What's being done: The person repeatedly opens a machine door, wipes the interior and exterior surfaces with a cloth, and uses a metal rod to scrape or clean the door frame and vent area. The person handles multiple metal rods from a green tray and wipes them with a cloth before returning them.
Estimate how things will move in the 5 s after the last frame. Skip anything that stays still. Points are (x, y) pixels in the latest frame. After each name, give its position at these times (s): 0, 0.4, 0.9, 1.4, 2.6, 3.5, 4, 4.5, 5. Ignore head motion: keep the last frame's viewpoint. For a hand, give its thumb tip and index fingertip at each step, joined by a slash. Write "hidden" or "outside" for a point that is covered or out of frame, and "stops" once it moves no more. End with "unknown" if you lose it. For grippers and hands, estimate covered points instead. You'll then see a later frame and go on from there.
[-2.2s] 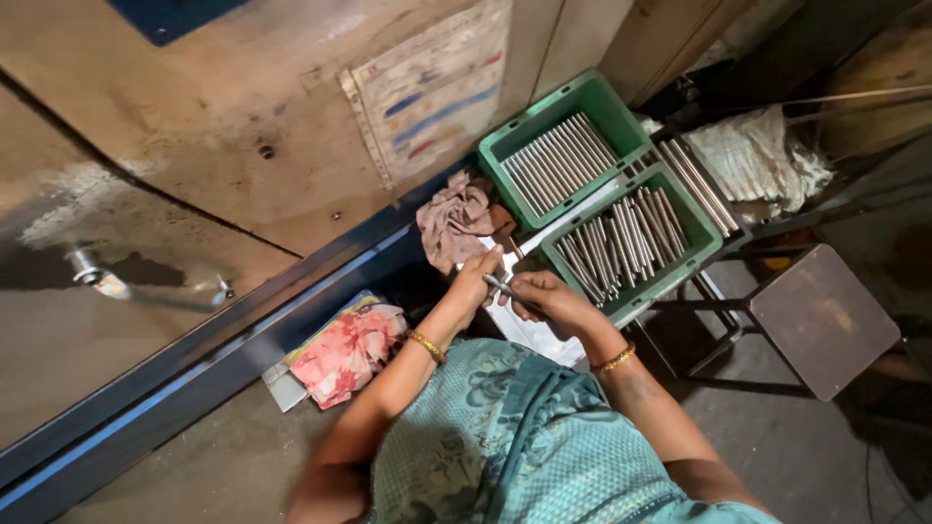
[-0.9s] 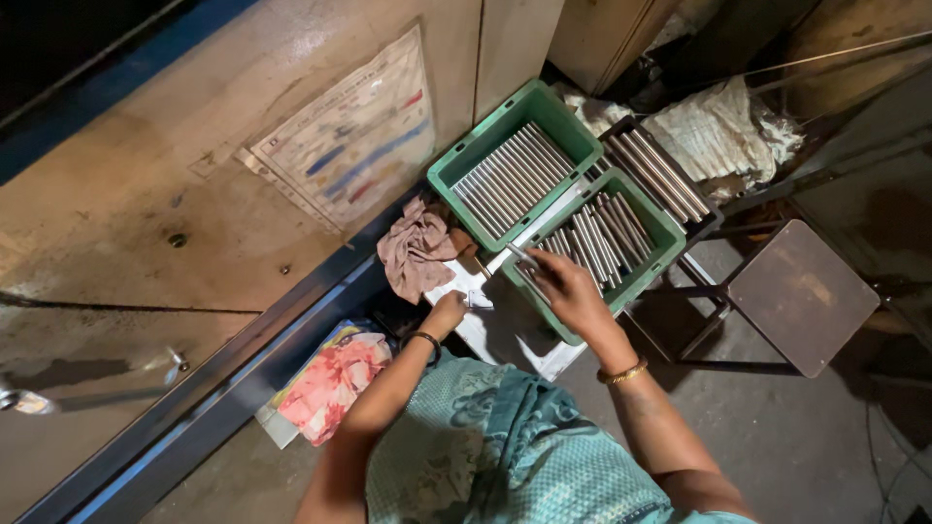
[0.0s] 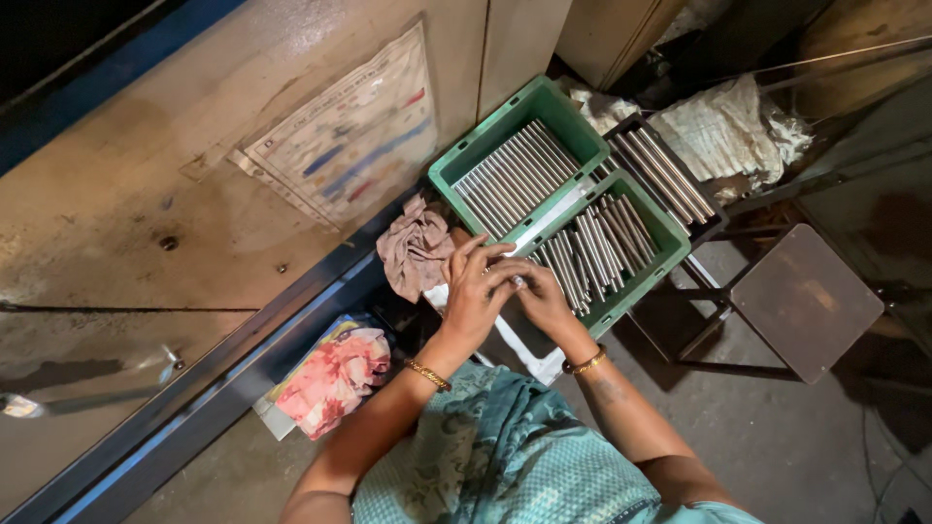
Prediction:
pinkish-brown cloth rag: (415, 247) (415, 247) (415, 247) (415, 247) (415, 247) (456, 246) (442, 257) (450, 263) (456, 255)
shiny steel rod: (508, 275) (508, 252) (498, 183) (484, 197) hidden hidden hidden hidden hidden
left hand: (514, 285)/(521, 270) (510, 259)/(505, 232) (488, 251)/(489, 214) (481, 245)/(489, 216) (470, 242)/(469, 208) (468, 311)/(475, 274) (451, 306)/(408, 251) (424, 233)/(431, 227) (468, 246)/(480, 222)
right hand: (510, 279)/(502, 270) (510, 265)/(505, 249) (484, 189)/(488, 167) (484, 203)/(478, 190) (476, 196)/(472, 193) (504, 228)/(477, 226) (466, 244)/(458, 246) (416, 318)/(423, 271) (455, 296)/(457, 230)

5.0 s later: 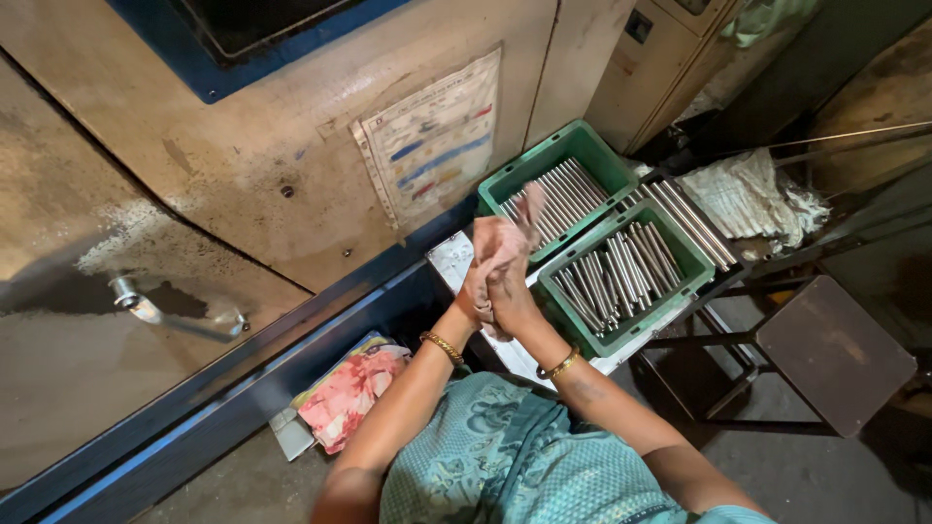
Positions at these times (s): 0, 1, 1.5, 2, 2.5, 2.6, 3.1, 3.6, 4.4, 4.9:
pinkish-brown cloth rag: (499, 255) (522, 281) (515, 307) (601, 283) (556, 299) (549, 300) (545, 285) (535, 251) (384, 211) (510, 274)
dull steel rod: hidden hidden hidden hidden hidden hidden hidden (499, 245) (517, 262) (489, 241)
left hand: (512, 244)/(522, 227) (514, 257)/(521, 233) (545, 276)/(532, 237) (596, 287)/(594, 269) (558, 284)/(551, 302) (547, 273)/(545, 281) (507, 246)/(540, 251) (516, 247)/(522, 242) (349, 210)/(367, 207) (501, 261)/(502, 259)
right hand: (500, 279)/(504, 229) (486, 306)/(514, 236) (592, 255)/(518, 242) (598, 267)/(555, 261) (578, 301)/(594, 266) (612, 308)/(631, 301) (629, 299)/(630, 307) (526, 298)/(532, 294) (553, 307)/(544, 325) (512, 297)/(511, 267)

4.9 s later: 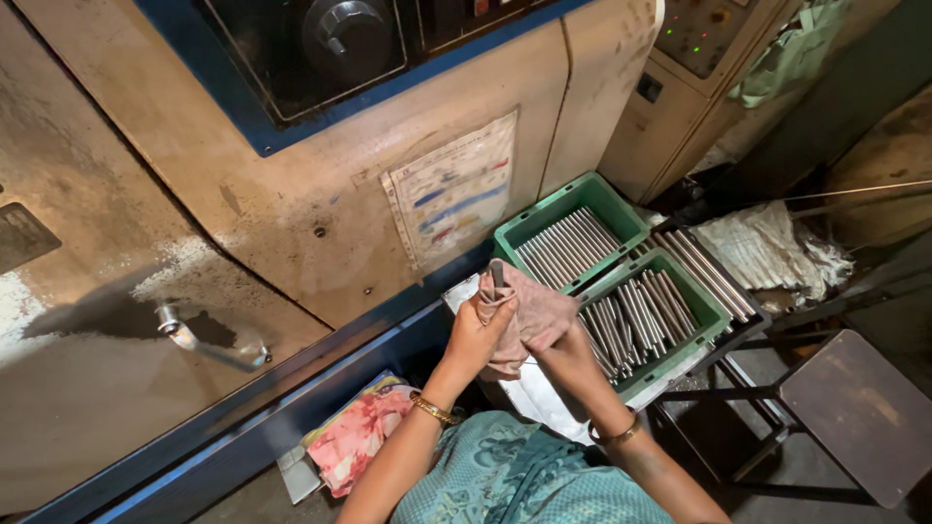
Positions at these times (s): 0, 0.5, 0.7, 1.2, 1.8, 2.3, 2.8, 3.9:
pinkish-brown cloth rag: (521, 316) (492, 322) (490, 318) (509, 311) (522, 360) (467, 348) (490, 325) (477, 297)
dull steel rod: (502, 284) (537, 315) (541, 309) (502, 284) (485, 284) (546, 322) (618, 287) (468, 363)
left hand: (513, 303)/(514, 302) (527, 343)/(515, 325) (521, 342)/(505, 323) (463, 275)/(486, 264) (505, 298)/(519, 306) (539, 352)/(518, 348) (467, 275)/(456, 272) (482, 388)/(478, 348)
right hand: (524, 339)/(523, 310) (535, 317)/(537, 308) (564, 301)/(561, 290) (531, 323)/(538, 309) (524, 335)/(540, 320) (546, 303)/(545, 301) (678, 270)/(661, 275) (471, 352)/(461, 361)

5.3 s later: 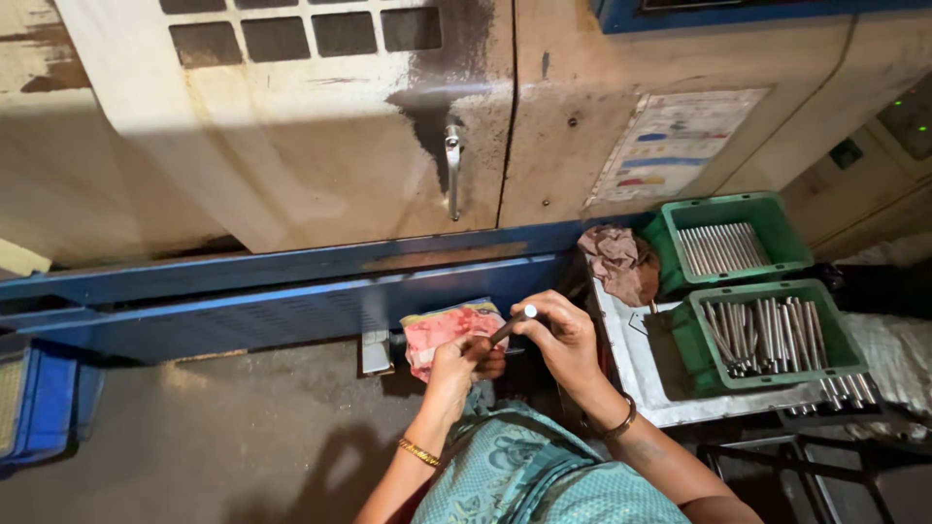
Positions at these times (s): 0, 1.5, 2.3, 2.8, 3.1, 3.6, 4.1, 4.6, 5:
dull steel rod: (508, 327) (545, 182) (540, 99) (527, 14) (538, 20) (532, 23) (524, 24) (529, 18) (533, 15)
left hand: (485, 340)/(492, 348) (503, 215)/(504, 210) (455, 143)/(460, 137) outside (466, 0)/outside stops
right hand: (519, 323)/(520, 315) (543, 176)/(526, 189) (543, 93)/(508, 102) (498, 25)/outside (525, 18)/(525, 1) (518, 19)/(519, 3) (507, 28)/outside (508, 20)/outside (513, 19)/outside

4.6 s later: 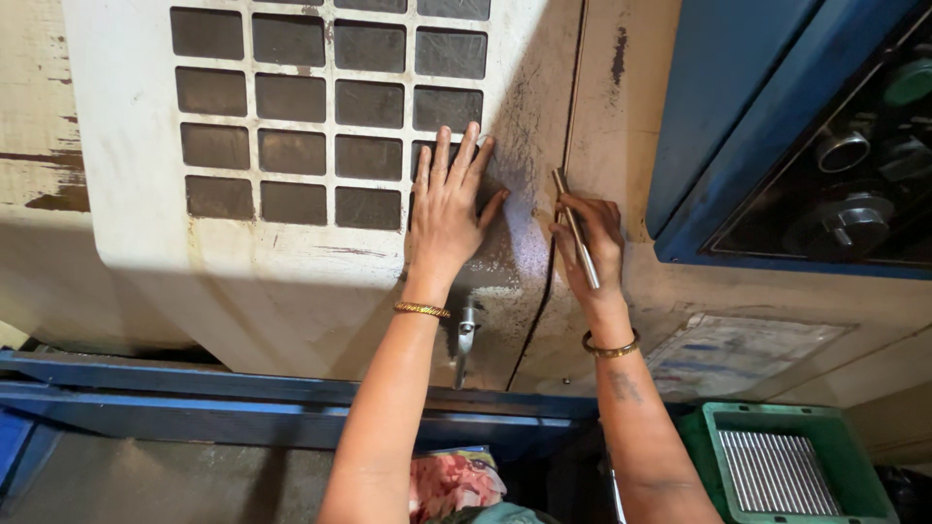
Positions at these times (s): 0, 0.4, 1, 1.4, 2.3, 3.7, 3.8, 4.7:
dull steel rod: (577, 229) (582, 227) (576, 229) (582, 227) (571, 228) (566, 253) (560, 272) (559, 281)
left hand: (504, 195)/(487, 135) (504, 194)/(487, 135) (503, 194)/(486, 133) (503, 194)/(486, 133) (503, 195)/(486, 135) (472, 266)/(458, 222) (474, 287)/(456, 244) (460, 324)/(460, 284)
right hand: (551, 224)/(565, 195) (557, 223)/(571, 197) (551, 222)/(564, 196) (556, 221)/(572, 196) (547, 223)/(560, 198) (546, 243)/(558, 224) (536, 262)/(546, 245) (534, 279)/(545, 258)

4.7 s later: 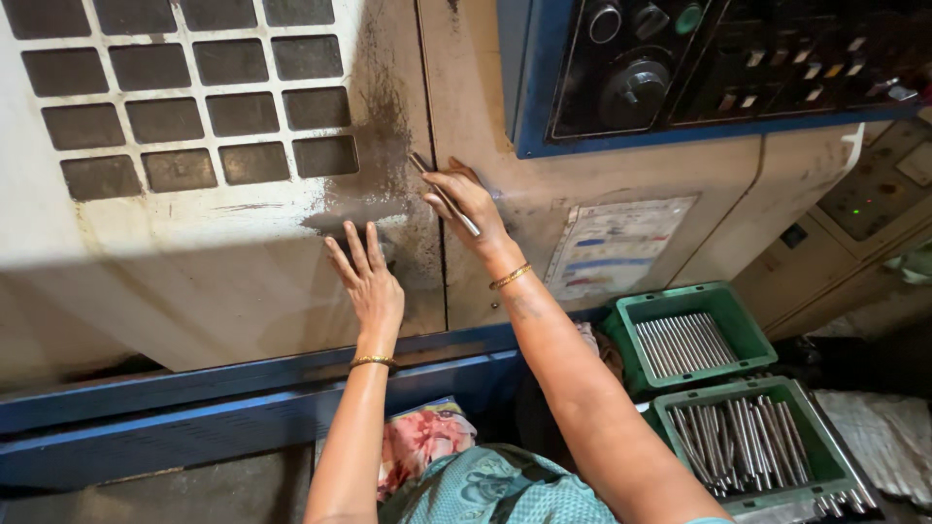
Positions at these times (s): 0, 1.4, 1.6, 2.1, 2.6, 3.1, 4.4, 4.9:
dull steel rod: (446, 195) (462, 198) (464, 243) (406, 309) (379, 322) (421, 278) (440, 255) (447, 174)
left hand: (379, 265)/(368, 224) (389, 281)/(378, 232) (396, 287)/(379, 251) (421, 337)/(428, 306) (407, 339)/(414, 327) (366, 314)/(375, 301) (394, 289)/(381, 274) (386, 264)/(406, 225)
right hand: (424, 199)/(428, 176) (447, 187)/(446, 180) (476, 217)/(445, 239) (404, 264)/(375, 292) (382, 290)/(351, 312) (436, 266)/(438, 231) (425, 257)/(409, 246) (419, 179)/(424, 143)

